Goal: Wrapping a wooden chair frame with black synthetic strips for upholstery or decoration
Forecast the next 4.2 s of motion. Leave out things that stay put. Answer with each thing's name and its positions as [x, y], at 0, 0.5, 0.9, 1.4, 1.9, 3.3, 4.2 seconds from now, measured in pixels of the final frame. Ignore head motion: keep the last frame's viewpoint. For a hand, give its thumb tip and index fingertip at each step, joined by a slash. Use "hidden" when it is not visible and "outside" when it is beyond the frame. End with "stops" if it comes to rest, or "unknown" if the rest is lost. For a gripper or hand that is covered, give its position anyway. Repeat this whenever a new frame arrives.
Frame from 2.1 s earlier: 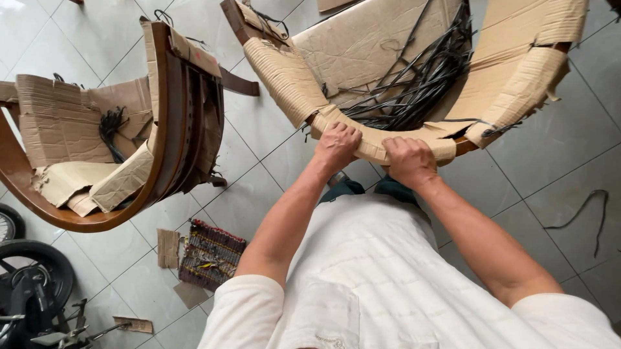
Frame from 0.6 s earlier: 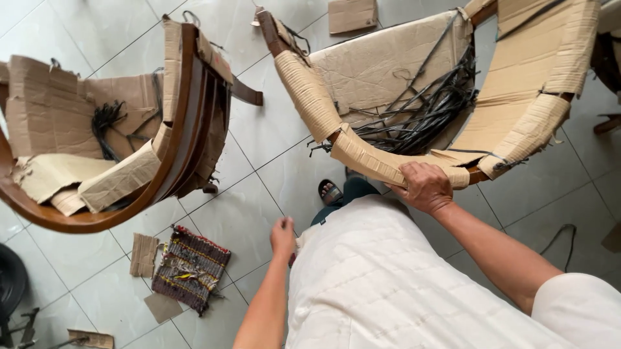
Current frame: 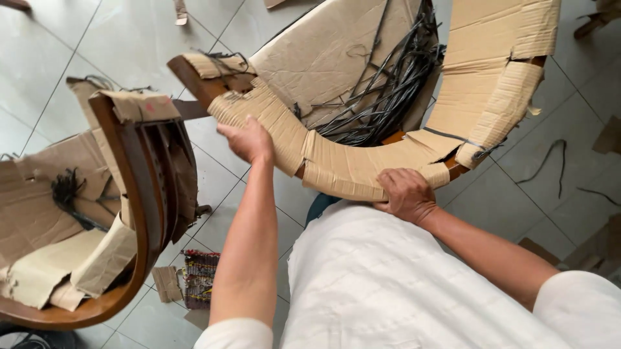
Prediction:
black synthetic strip: hidden hidden hidden [350, 113] [350, 106] [270, 175] [342, 89]
left hand: [251, 120]/[216, 122] [247, 122]/[217, 127] [246, 120]/[216, 126] [245, 123]/[216, 130] [248, 126]/[218, 130] [232, 197]/[236, 204] [237, 103]/[206, 114]
right hand: [369, 200]/[381, 181] [356, 114]/[359, 104] [353, 108]/[359, 104] [351, 114]/[354, 105] [350, 108]/[349, 97] [320, 153]/[321, 119] [339, 97]/[335, 99]

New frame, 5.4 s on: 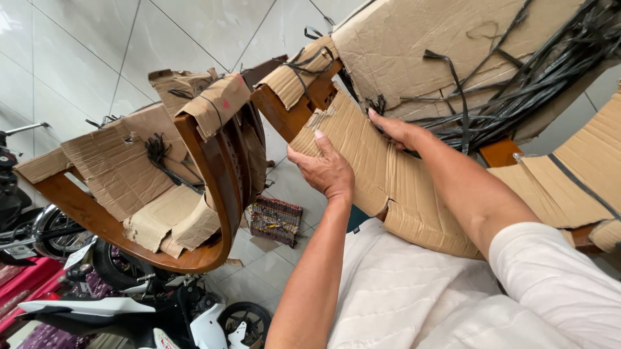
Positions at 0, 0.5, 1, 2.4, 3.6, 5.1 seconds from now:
black synthetic strip: hidden [390, 116] [409, 97] hidden hidden [329, 201]
corrugated cardboard piece: [347, 147] [354, 143] [363, 133] [357, 164] [355, 164] [280, 255]
left hand: [319, 134]/[288, 145] [319, 132]/[290, 144] [320, 133]/[290, 144] [327, 142]/[328, 136] [337, 143]/[343, 147] [319, 205]/[327, 202]
right hand: [366, 111]/[374, 126] [383, 122]/[383, 124] [408, 109]/[406, 117] [366, 108]/[365, 116] [361, 110]/[364, 119] [335, 207]/[346, 207]

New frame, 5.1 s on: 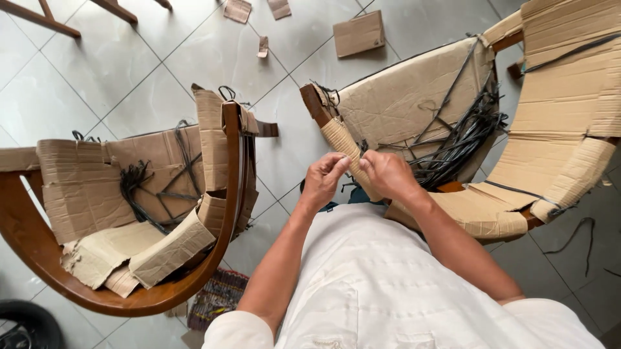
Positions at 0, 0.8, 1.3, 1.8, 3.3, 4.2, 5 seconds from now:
black synthetic strip: [355, 158] [351, 156] [350, 153] [362, 150] [351, 153] [350, 157] [369, 155]
corrugated cardboard piece: [345, 147] [369, 173] stops
left hand: [347, 160]/[352, 161] [360, 160]/[361, 159] [348, 152]/[350, 151] [349, 150]/[350, 158] [342, 140]/[347, 151] [346, 161]/[342, 166] [352, 150]/[357, 153]
right hand: [361, 160]/[365, 168] [355, 151]/[346, 149] [366, 140]/[363, 148] [380, 134]/[376, 141] [350, 160]/[351, 159] [356, 153]/[353, 152] [399, 151]/[400, 159]

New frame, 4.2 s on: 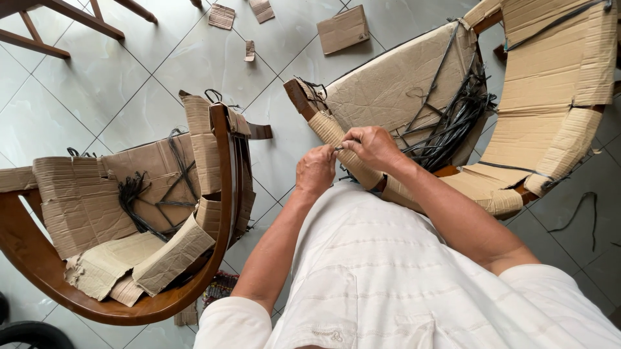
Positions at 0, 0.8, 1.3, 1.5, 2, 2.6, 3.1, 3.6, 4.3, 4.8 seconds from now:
black synthetic strip: [339, 148] [357, 144] [343, 139] [341, 145] [333, 137] [336, 131] [335, 141] [337, 138] [339, 145] [340, 146]
left hand: [336, 153]/[332, 158] [341, 142]/[346, 144] [346, 148]/[346, 145] [345, 148]/[347, 145] [339, 139]/[339, 139] [340, 145]/[330, 127] [341, 151]/[331, 126] [337, 150]/[333, 127] [343, 156]/[339, 150] [342, 156]/[339, 155]
right hand: [344, 144]/[341, 144] [386, 137]/[387, 145] [363, 119]/[355, 122] [347, 135]/[341, 133] [347, 138]/[346, 141] [346, 141]/[343, 137] [346, 145]/[340, 142] [345, 144]/[341, 144] [343, 148]/[343, 152] [342, 149]/[343, 151]

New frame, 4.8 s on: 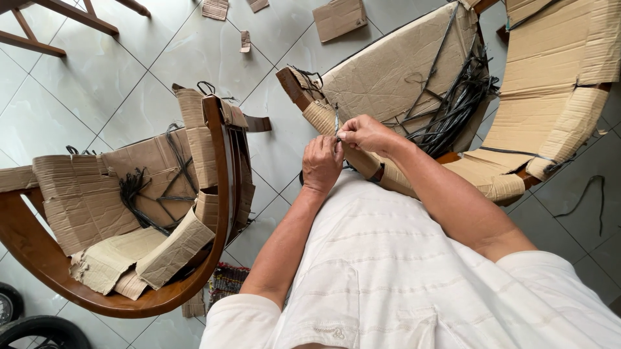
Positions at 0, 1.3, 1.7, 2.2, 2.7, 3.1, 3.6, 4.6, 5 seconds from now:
black synthetic strip: hidden hidden hidden hidden hidden hidden [428, 126] [434, 104] [469, 86]
left hand: [338, 144]/[335, 143] [316, 166]/[313, 167] [323, 162]/[321, 164] [298, 208]/[295, 209] [335, 168]/[320, 164] [353, 144]/[328, 144] [343, 145]/[317, 148] [347, 144]/[319, 146] [348, 144]/[321, 145]
right hand: [339, 137]/[340, 139] [351, 168]/[360, 142] [361, 171]/[373, 146] [382, 179]/[396, 170] [382, 179]/[396, 170] [383, 187]/[390, 165] [437, 126]/[434, 125] [458, 109]/[448, 106] [507, 93]/[498, 82]

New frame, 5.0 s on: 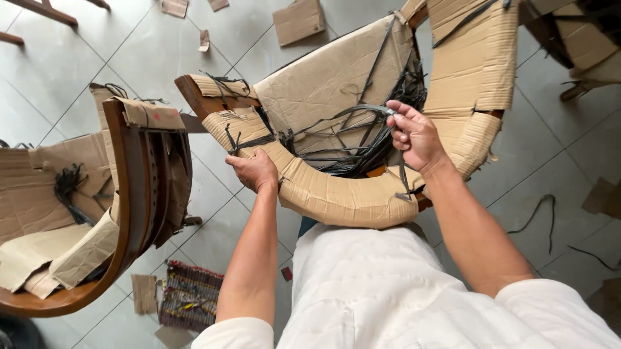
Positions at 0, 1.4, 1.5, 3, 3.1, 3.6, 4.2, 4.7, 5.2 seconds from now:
black synthetic strip: [361, 108] [371, 178] [367, 177] [327, 178] [334, 164] [333, 140] [312, 135] [295, 131] [340, 165]
left hand: [258, 156]/[230, 155] [330, 197]/[333, 207] [324, 195]/[329, 205] [290, 207]/[298, 215] [281, 212]/[289, 219] [287, 233]/[293, 238] [290, 237]/[295, 238] [269, 219]/[268, 215] [314, 206]/[315, 214]
right hand: [394, 117]/[389, 105] [421, 125]/[420, 113] [419, 126]/[416, 116] [369, 181]/[365, 182] [372, 167]/[369, 167] [344, 144]/[342, 143] [309, 156]/[311, 156] [306, 137]/[305, 140] [377, 86]/[372, 88]

